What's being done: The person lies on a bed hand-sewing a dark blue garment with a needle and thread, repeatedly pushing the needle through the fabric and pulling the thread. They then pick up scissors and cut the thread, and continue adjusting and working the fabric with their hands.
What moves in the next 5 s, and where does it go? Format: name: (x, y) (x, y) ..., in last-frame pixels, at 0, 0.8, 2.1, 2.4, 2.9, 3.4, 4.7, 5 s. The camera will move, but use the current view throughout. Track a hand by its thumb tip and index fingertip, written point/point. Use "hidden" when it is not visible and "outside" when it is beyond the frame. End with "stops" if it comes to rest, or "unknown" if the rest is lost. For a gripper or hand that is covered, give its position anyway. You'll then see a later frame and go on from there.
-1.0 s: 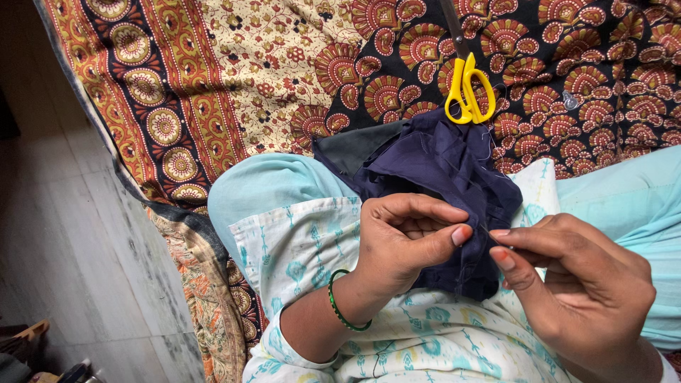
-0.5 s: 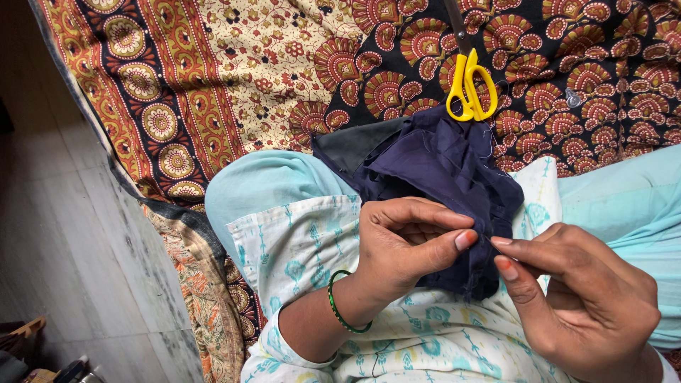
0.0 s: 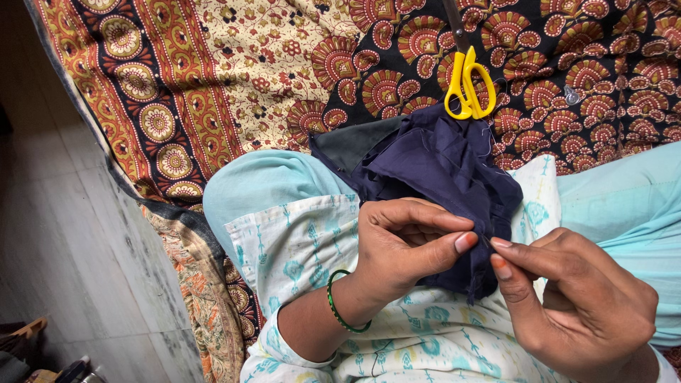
dark blue garment: (445, 189) (444, 202) (434, 212) (438, 218) (435, 211) (447, 210) (455, 209) (454, 211)
sewing needle with thread: (490, 245) (489, 219) hidden (522, 166) (481, 191) (474, 198) (551, 94) (483, 210)
left hand: (463, 242)/(462, 224) (472, 223)/(467, 182) (434, 222)/(453, 211) (442, 208)/(448, 197) (439, 196)/(447, 173) (440, 219)/(429, 138) (457, 250)/(452, 156) (453, 238)/(435, 144)
right hand: (499, 253)/(512, 238) (493, 213)/(504, 211) outside/(670, 172) (535, 177)/(536, 163) (490, 206)/(497, 170) (491, 200)/(483, 187) (542, 107)/(566, 111) (490, 225)/(497, 204)

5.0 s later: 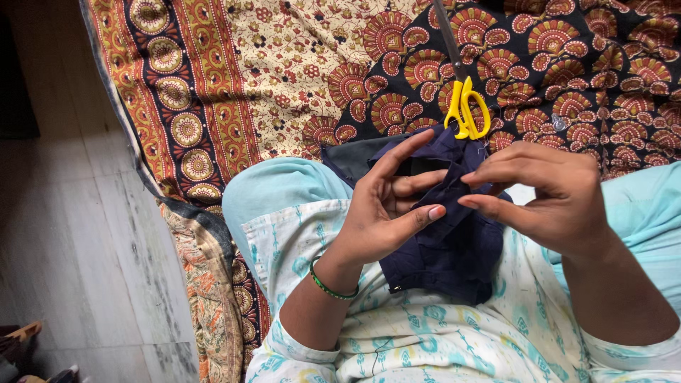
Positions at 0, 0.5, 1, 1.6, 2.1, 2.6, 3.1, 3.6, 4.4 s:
dark blue garment: (443, 215) (440, 210) (441, 213) (432, 211) (437, 207) (436, 205) (414, 220) stops
sewing needle with thread: (465, 186) (446, 178) (440, 172) (444, 190) (448, 187) (442, 186) (475, 200) (493, 316) (502, 259)
left hand: (440, 212)/(426, 135) (426, 182)/(400, 127) (419, 179)/(414, 139) (412, 177)/(406, 156) (419, 184)/(416, 144) (425, 188)/(410, 147) (315, 308)/(293, 275) (473, 326)/(482, 305) (450, 265)/(444, 256)
right hand: (471, 200)/(476, 180) (453, 178)/(464, 171) (444, 185)/(460, 163) (453, 200)/(455, 183) (461, 194)/(457, 183) (458, 196)/(450, 183) (522, 197)/(527, 163) (512, 317)/(506, 311) (516, 260)/(524, 260)

